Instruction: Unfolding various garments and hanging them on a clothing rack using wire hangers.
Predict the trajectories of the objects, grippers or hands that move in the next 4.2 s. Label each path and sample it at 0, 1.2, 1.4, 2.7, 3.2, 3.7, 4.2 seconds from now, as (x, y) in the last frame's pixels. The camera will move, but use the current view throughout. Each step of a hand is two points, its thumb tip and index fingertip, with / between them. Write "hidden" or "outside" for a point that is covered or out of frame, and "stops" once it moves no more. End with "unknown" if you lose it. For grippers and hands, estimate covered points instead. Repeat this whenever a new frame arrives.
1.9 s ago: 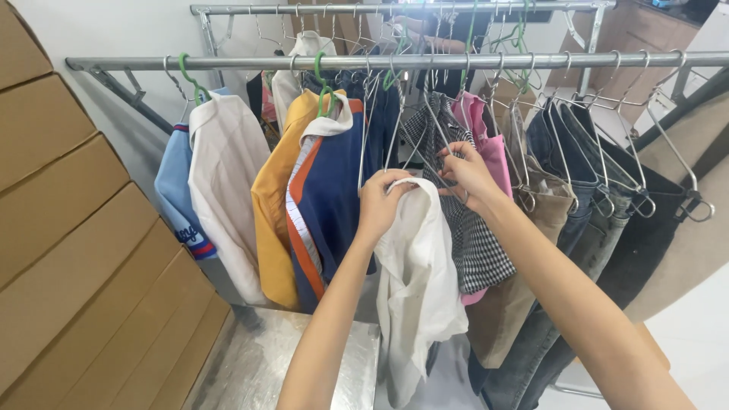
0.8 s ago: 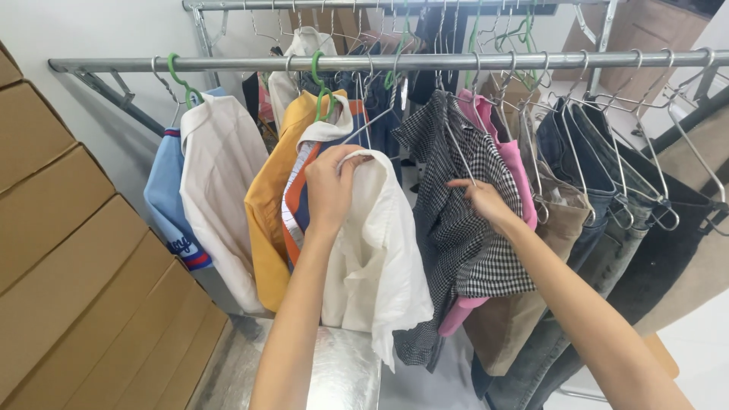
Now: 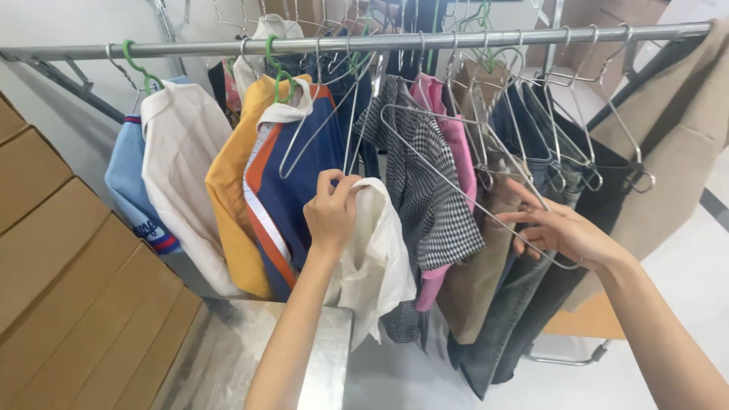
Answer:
white collared shirt: (370, 260) (435, 299) (459, 295) (453, 289) (489, 292) (484, 309) (475, 315)
silver wire hanger: (484, 177) (550, 272) (522, 257) (551, 211) (497, 221) (529, 245) (542, 250)
left hand: (346, 185)/(357, 181) (456, 184)/(448, 190) (495, 184)/(492, 185) (410, 183)/(405, 192) (370, 214)/(373, 219) (421, 230)/(400, 232) (446, 237)/(435, 234)
right hand: (528, 210)/(509, 179) (640, 316)/(580, 286) (585, 298)/(540, 274) (547, 263)/(557, 261) (668, 220)/(684, 230) (666, 231)/(692, 251) (617, 240)/(621, 249)

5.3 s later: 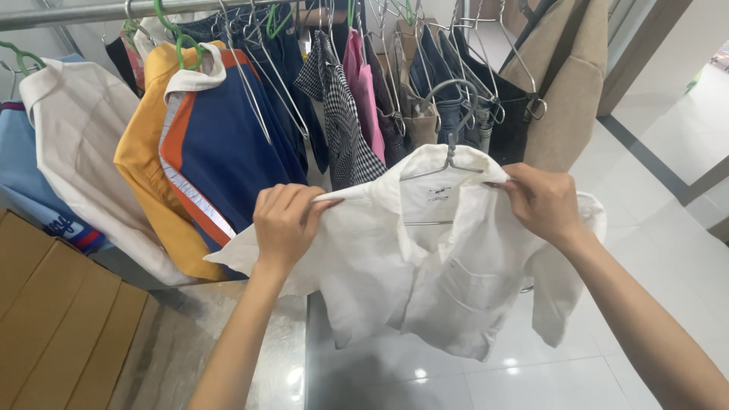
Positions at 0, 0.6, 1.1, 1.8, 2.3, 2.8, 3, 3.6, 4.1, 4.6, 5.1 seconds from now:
white collared shirt: (421, 256) (405, 287) (352, 256) (340, 157) (333, 145) (318, 143) stops
silver wire hanger: (439, 194) (394, 224) (341, 177) (329, 59) (302, 55) (298, 26) (298, 26) hidden hidden hidden hidden
silver wire hanger: (279, 85) (279, 85) (279, 85) (284, 82) (283, 85) (258, 76) stops
left hand: (335, 197)/(323, 196) (334, 205)/(333, 205) (322, 190)/(326, 174) (325, 142)/(327, 131) (318, 143)/(320, 134) (231, 171)/(235, 157) (166, 280)/(176, 263) outside outside outside outside
right hand: (498, 177)/(499, 180) (478, 262)/(462, 270) (378, 242)/(363, 223) (348, 127)/(337, 111) (324, 119)/(315, 104) (312, 122)/(293, 97) (280, 192)/(257, 183) outside outside outside outside

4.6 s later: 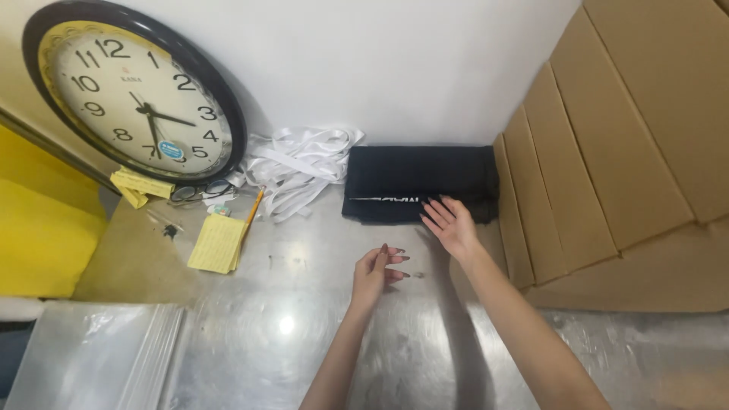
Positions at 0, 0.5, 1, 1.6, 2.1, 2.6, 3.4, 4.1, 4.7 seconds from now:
black Supreme T-shirt: (419, 171) (426, 177) (459, 190) (466, 409) outside outside hidden hidden hidden
left hand: (387, 248)/(399, 250) (375, 242)/(388, 243) (395, 242)/(394, 232) (448, 352)/(450, 319) outside/(548, 409) outside unknown
right hand: (445, 198)/(441, 197) (442, 181)/(440, 189) (474, 223)/(472, 211) outside outside outside outside unknown

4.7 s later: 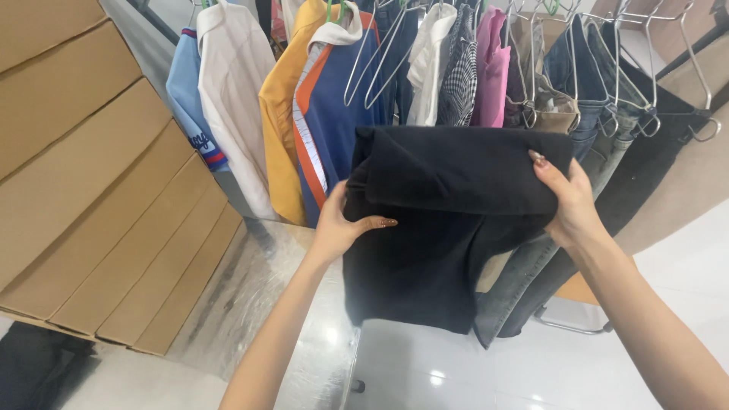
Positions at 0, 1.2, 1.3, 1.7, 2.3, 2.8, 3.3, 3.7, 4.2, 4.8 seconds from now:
black Supreme T-shirt: (444, 211) (459, 238) (459, 231) (483, 235) (465, 274) (460, 241) (481, 284) (500, 270) (507, 259) (496, 270)
left hand: (389, 220)/(366, 182) (399, 190)/(398, 188) (377, 176)/(400, 180) (430, 236)/(425, 175) (460, 153)/(468, 167) (461, 154)/(472, 183) (489, 206)/(475, 205) (459, 238)/(459, 228) (406, 211)/(416, 206) (425, 214)/(416, 190)
right hand: (538, 162)/(538, 150) (520, 180)/(523, 160) (529, 169)/(531, 171) (527, 180)/(526, 159) (528, 187)/(484, 197) (499, 204)/(472, 209) (508, 184)/(497, 194) (586, 160)/(569, 179) (603, 166)/(586, 187) (563, 167)/(560, 170)

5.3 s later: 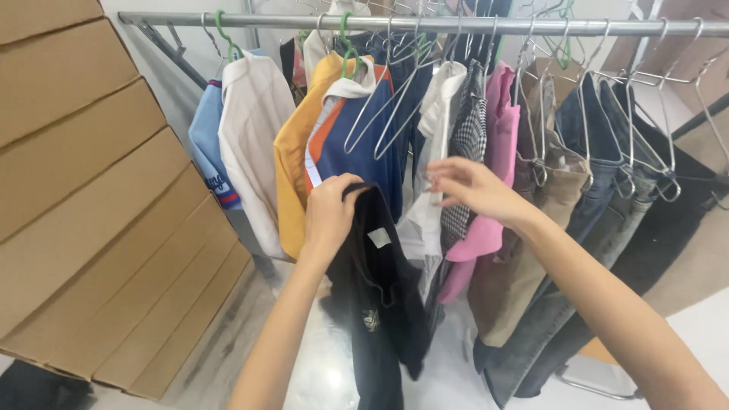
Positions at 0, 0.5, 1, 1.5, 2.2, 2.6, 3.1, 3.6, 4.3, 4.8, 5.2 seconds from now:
black Supreme T-shirt: (376, 290) (385, 245) (391, 244) (388, 271) (464, 323) (464, 321) (417, 283) (416, 294) (465, 322) (466, 324) (488, 330)
silver wire hanger: (404, 108) (420, 99) (454, 100) (552, 195) (530, 287) (528, 272) (548, 215) (468, 208) (487, 246) (513, 257) (547, 256)
left hand: (362, 186)/(366, 184) (363, 171)/(368, 167) (383, 167)/(387, 166) (361, 171)/(364, 169) (457, 218)/(467, 212) (447, 198)/(440, 178) (428, 176)/(406, 180) (353, 182)/(341, 188) (381, 211)/(359, 216) (423, 228)/(402, 229) (391, 228)/(370, 227)
right hand: (433, 183)/(424, 165) (404, 142)/(408, 135) (450, 133)/(449, 112) (645, 267)/(614, 248) (604, 371)/(577, 345) (640, 371)/(617, 353) (534, 296)/(509, 289) (554, 294)/(562, 280) (627, 316)/(618, 290) (623, 283)/(619, 288) (664, 274)/(645, 272)

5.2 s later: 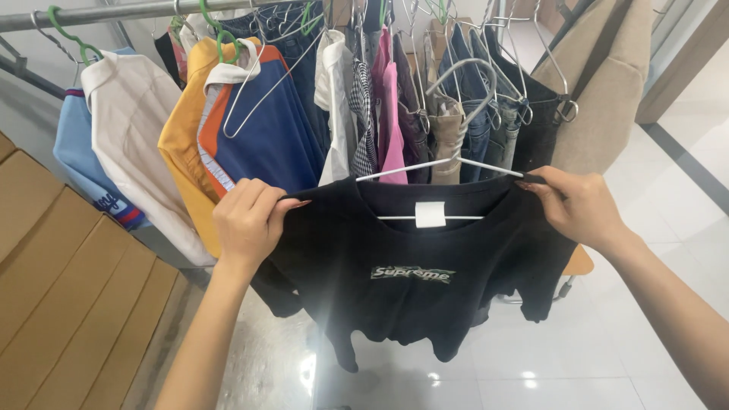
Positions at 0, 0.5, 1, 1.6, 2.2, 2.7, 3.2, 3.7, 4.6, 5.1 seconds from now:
black Supreme T-shirt: (410, 268) (399, 286) (358, 273) (326, 175) (332, 172) (309, 142) (309, 142) hidden hidden hidden
silver wire hanger: (439, 188) (399, 214) (330, 185) (319, 70) (306, 56) (282, 42) hidden hidden hidden hidden
silver wire hanger: (265, 82) (265, 82) (265, 82) (266, 78) (273, 83) (255, 64) hidden hidden hidden hidden
left hand: (296, 196)/(279, 201) (289, 186)/(292, 193) (253, 193)/(246, 180) (249, 146)/(247, 141) (286, 152)/(286, 144) (202, 179)/(212, 166) outside outside outside outside
right hand: (537, 182)/(525, 184) (490, 252)/(476, 254) (378, 238)/(365, 207) (327, 141)/(318, 123) (316, 120)/(307, 101) (253, 141)/(229, 117) (99, 371)/(59, 381) outside outside outside

